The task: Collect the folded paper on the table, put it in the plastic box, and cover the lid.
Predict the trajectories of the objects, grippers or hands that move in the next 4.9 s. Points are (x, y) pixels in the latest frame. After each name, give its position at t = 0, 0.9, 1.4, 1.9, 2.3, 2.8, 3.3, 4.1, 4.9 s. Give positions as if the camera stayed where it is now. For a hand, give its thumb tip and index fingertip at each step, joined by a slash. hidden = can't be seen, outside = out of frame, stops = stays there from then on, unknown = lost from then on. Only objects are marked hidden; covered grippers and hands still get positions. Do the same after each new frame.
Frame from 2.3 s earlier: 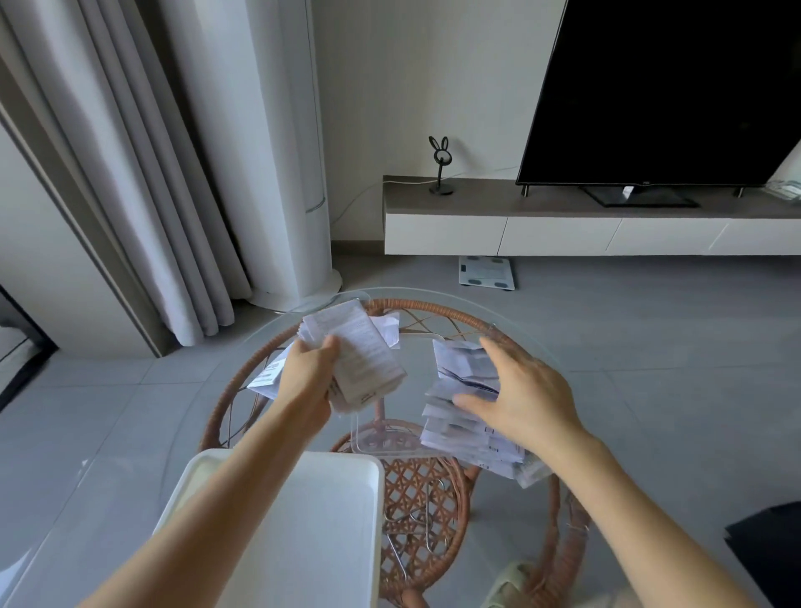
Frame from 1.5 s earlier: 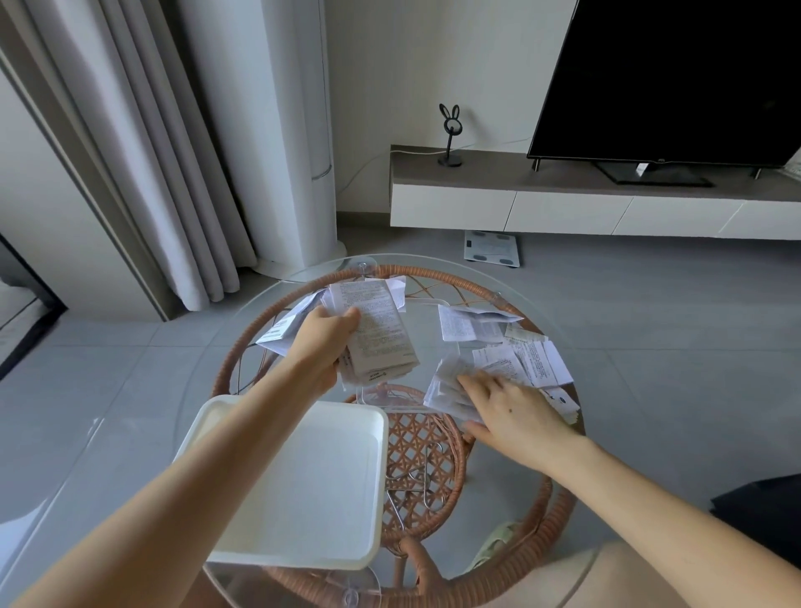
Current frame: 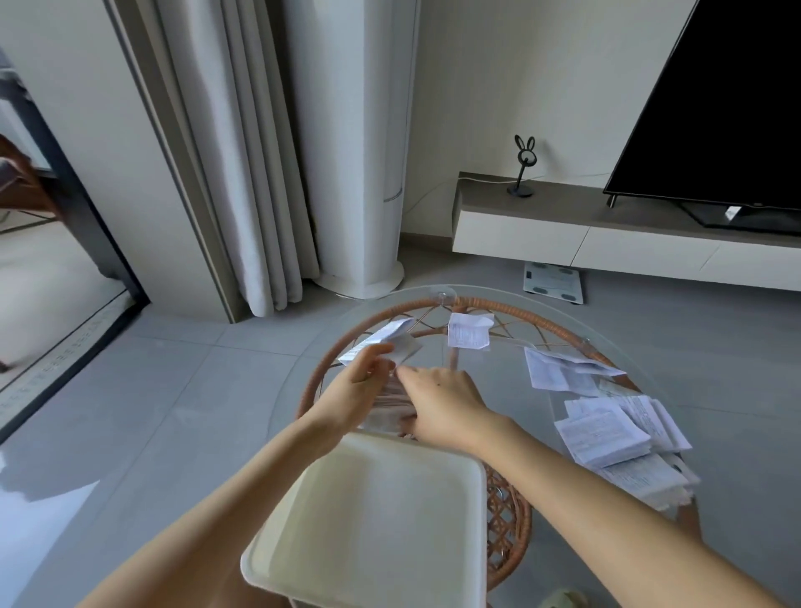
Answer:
thick stack of folded papers: (389, 389) (344, 344) (310, 338) (371, 375) (415, 394) (426, 374) (445, 414) (416, 468) (378, 488)
folded printed leaflet: (376, 341) (376, 341) (380, 358) (389, 383) (420, 398) (431, 372) hidden hidden hidden
loosely folded white paper: (569, 371) (569, 371) (569, 371) (569, 371) (569, 371) (549, 350) (485, 385) hidden hidden
left hand: (385, 358)/(395, 350) (315, 311)/(330, 331) (278, 306)/(286, 332) (360, 329)/(361, 355) (417, 366)/(412, 369) (424, 350)/(431, 356) (437, 375)/(452, 378) (432, 444)/(410, 432) (384, 539)/(366, 452)
right hand: (402, 405)/(397, 372) (416, 293)/(402, 334) (399, 351)/(416, 338) (397, 349)/(406, 354) (445, 346)/(459, 346) (578, 333)/(566, 338) (497, 399)/(457, 397) (420, 463)/(403, 400) (400, 514)/(409, 461)

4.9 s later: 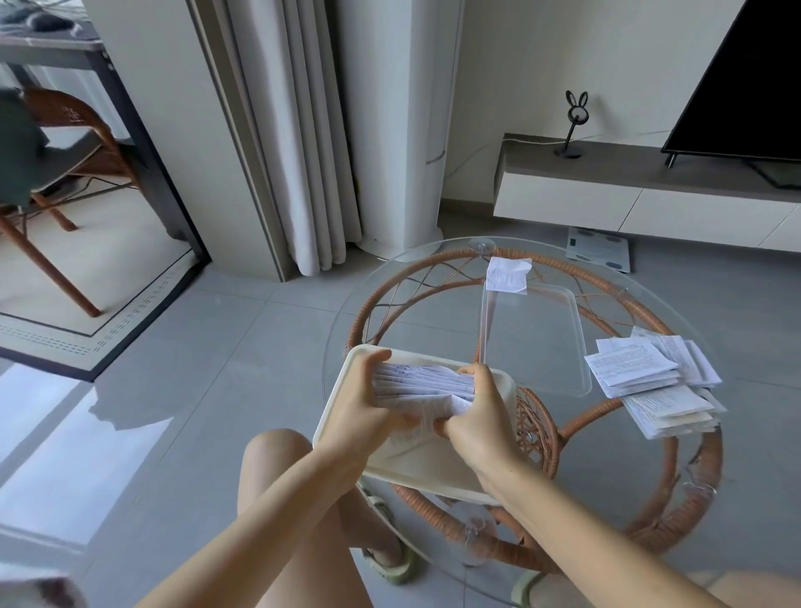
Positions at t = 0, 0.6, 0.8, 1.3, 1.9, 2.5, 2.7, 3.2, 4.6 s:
white plastic box: (419, 432) (419, 432) (419, 432) (434, 416) (429, 412) (443, 400) stops
thick stack of folded papers: (422, 389) (395, 416) (376, 418) (385, 417) (391, 422) (427, 415) (424, 419) (422, 418) (430, 428)
bundle of folded printed papers: (631, 369) (631, 369) (631, 369) (631, 369) (631, 369) (631, 369) (631, 369) (645, 371) (472, 398)
left hand: (427, 420)/(413, 357) (375, 402)/(367, 360) (365, 408)/(351, 389) (349, 416)/(379, 362) (402, 426)/(407, 397) (428, 418)/(425, 400) (439, 417)/(423, 404) (436, 408)/(429, 390) (435, 421)/(444, 382)
right hand: (439, 417)/(448, 373) (417, 399)/(397, 364) (398, 388)/(359, 354) (395, 404)/(420, 383) (468, 374)/(460, 366) (650, 390)/(640, 366) (679, 360)/(674, 347) (632, 375)/(622, 345) (469, 384)/(475, 371)

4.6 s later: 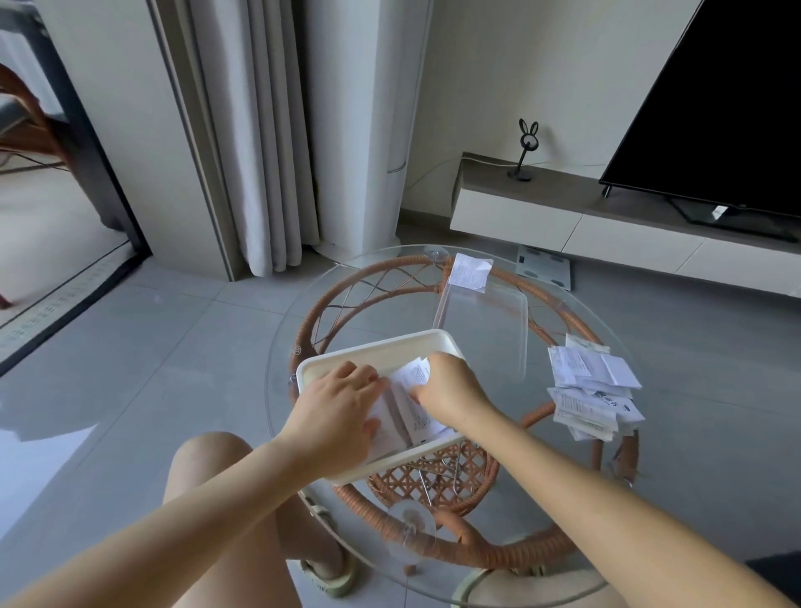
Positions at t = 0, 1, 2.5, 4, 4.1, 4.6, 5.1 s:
bundle of folded printed papers: (418, 399) (423, 408) (432, 413) (432, 413) (432, 413) (432, 413) (432, 423)
few folded white papers: (593, 369) (578, 373) (418, 394) (428, 397) (434, 377) (417, 397) (428, 416)
left hand: (380, 421)/(392, 382) (374, 420)/(404, 418) (368, 425)/(406, 400) (376, 398)/(409, 383) (373, 397)/(405, 382) (387, 409)/(417, 398) (369, 417)/(402, 414)
right hand: (416, 385)/(422, 373) (594, 380)/(576, 366) (427, 382)/(424, 375) (417, 371)/(437, 386) (441, 351)/(462, 363) (449, 366)/(436, 366) (424, 394)/(413, 384)

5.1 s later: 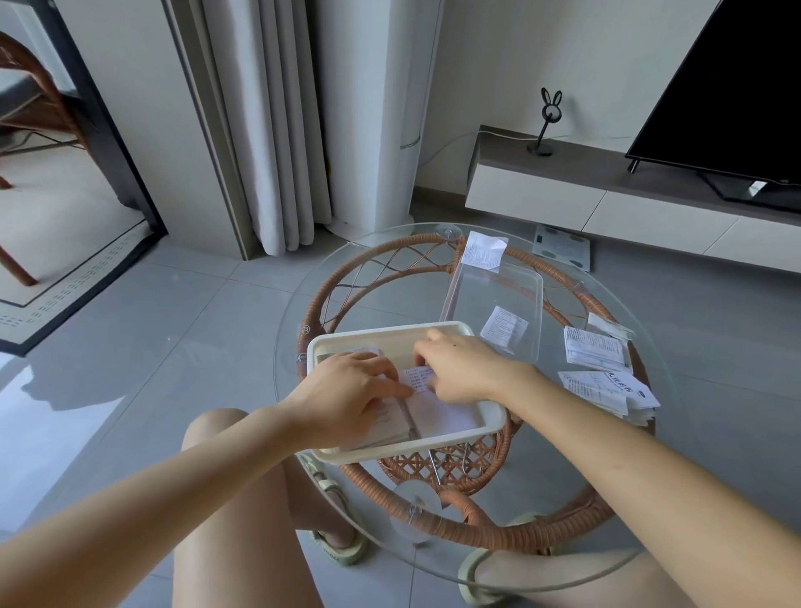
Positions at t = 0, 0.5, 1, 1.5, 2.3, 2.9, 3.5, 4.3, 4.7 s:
bundle of folded printed papers: (438, 406) (430, 401) (426, 400) (428, 370) (403, 361) (400, 356) (425, 368) (417, 370) (392, 376)
few folded white papers: (436, 399) (428, 394) (425, 391) (426, 370) (405, 364) (395, 359) (404, 365) (410, 366) hidden
folded leaflet with bold title: (626, 389) (626, 389) (626, 389) (626, 389) (626, 389) (626, 389) (603, 399) (575, 307) (405, 366)
left hand: (376, 398)/(410, 396) (379, 401)/(396, 393) (360, 393)/(385, 378) (399, 379)/(412, 357) (386, 330)/(396, 359) (384, 331)/(377, 353) (395, 335)/(387, 360) (399, 338)/(392, 358) (386, 332)/(392, 358)
right hand: (433, 376)/(421, 366) (441, 393)/(447, 385) (423, 406)/(441, 392) (432, 359)/(430, 356) (422, 332)/(422, 343) (427, 329)/(428, 310) (594, 397)/(627, 402) (583, 303)/(580, 285) (407, 347)/(416, 348)

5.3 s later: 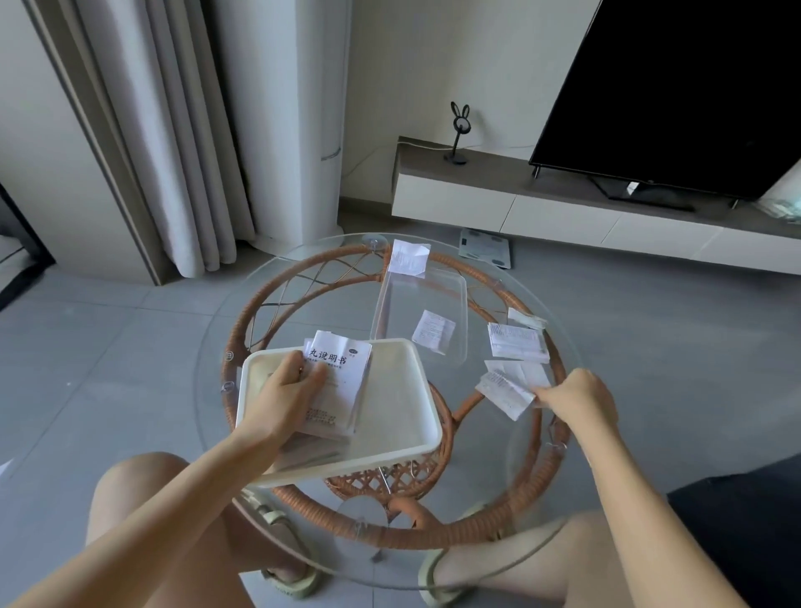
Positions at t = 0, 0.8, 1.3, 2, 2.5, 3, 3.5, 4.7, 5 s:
folded leaflet with bold title: (334, 382) (316, 360) (317, 365) (319, 373) (325, 370) (328, 375) (331, 379) hidden hidden
blank folded paper: (521, 377) (360, 392) (336, 380) (420, 348) (358, 362) hidden hidden hidden hidden
small stack of folded leaflets: (518, 342) (518, 342) (518, 342) (518, 342) (518, 342) (513, 340) (437, 317) (328, 380) (323, 371)
small folded paper strip: (527, 318) (527, 318) (527, 318) (527, 318) (527, 318) (527, 318) hidden (504, 328) hidden
left hand: (323, 361)/(311, 382) (322, 367)/(310, 382) (327, 358)/(322, 373) (301, 343)/(316, 366) (305, 342)/(321, 359) (308, 346)/(305, 379) (313, 352)/(298, 379) (324, 352)/(314, 378) (318, 350)/(305, 378)
right hand: (529, 390)/(557, 398) (384, 383)/(397, 389) (349, 361)/(364, 347) (447, 340)/(445, 319) (363, 350)/(345, 346) (507, 347)/(513, 336) (472, 308)/(463, 314) (515, 338)/(512, 341) (456, 283)/(464, 272)

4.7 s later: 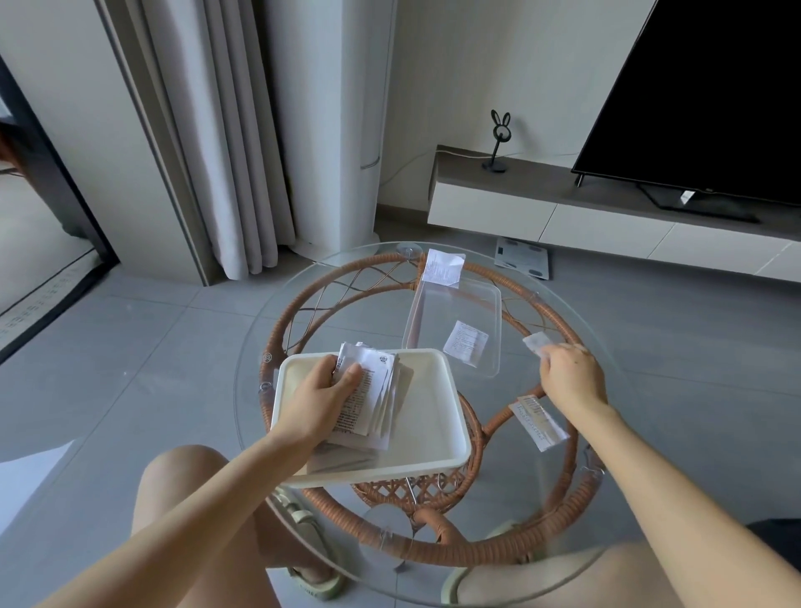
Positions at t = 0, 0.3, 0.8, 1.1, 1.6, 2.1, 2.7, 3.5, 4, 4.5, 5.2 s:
bundle of folded printed papers: (364, 401) (358, 397) (363, 397) (361, 401) (364, 404) (364, 395) (363, 392) (349, 382) (358, 387) (360, 389) (361, 377)
small stack of folded leaflets: (360, 389) (355, 376) (351, 360) (343, 378) hidden hidden hidden hidden hidden hidden hidden
small square folded paper: (443, 268) (443, 268) (439, 261) (391, 353) (352, 388) (356, 388) (355, 385) hidden hidden hidden hidden
small square folded paper: (466, 342) (466, 342) (466, 342) (466, 342) (466, 342) (466, 342) (425, 314) (354, 372) (358, 379) hidden hidden
narrow folded printed paper: (538, 422) (538, 422) (538, 422) (538, 422) (538, 422) (538, 422) (538, 422) (538, 422) (535, 405) (532, 386) (350, 375)
left hand: (356, 360)/(346, 384) (351, 357)/(338, 384) (354, 358)/(328, 382) (358, 360)/(339, 382) (347, 349)/(363, 374) (341, 351)/(345, 382) (335, 347)/(341, 381) (317, 335)/(345, 363) (348, 348)/(343, 357) (357, 351)/(352, 360) (353, 346)/(348, 376)
right hand: (552, 354)/(548, 357) (491, 295)/(500, 283) (463, 259)/(456, 259) (418, 328)/(413, 321) (385, 379)/(368, 384) (458, 319)/(456, 299) (436, 321)/(425, 329) (375, 378)/(368, 398) (486, 381)/(491, 401) (545, 402)/(541, 419) (358, 387)/(376, 423)

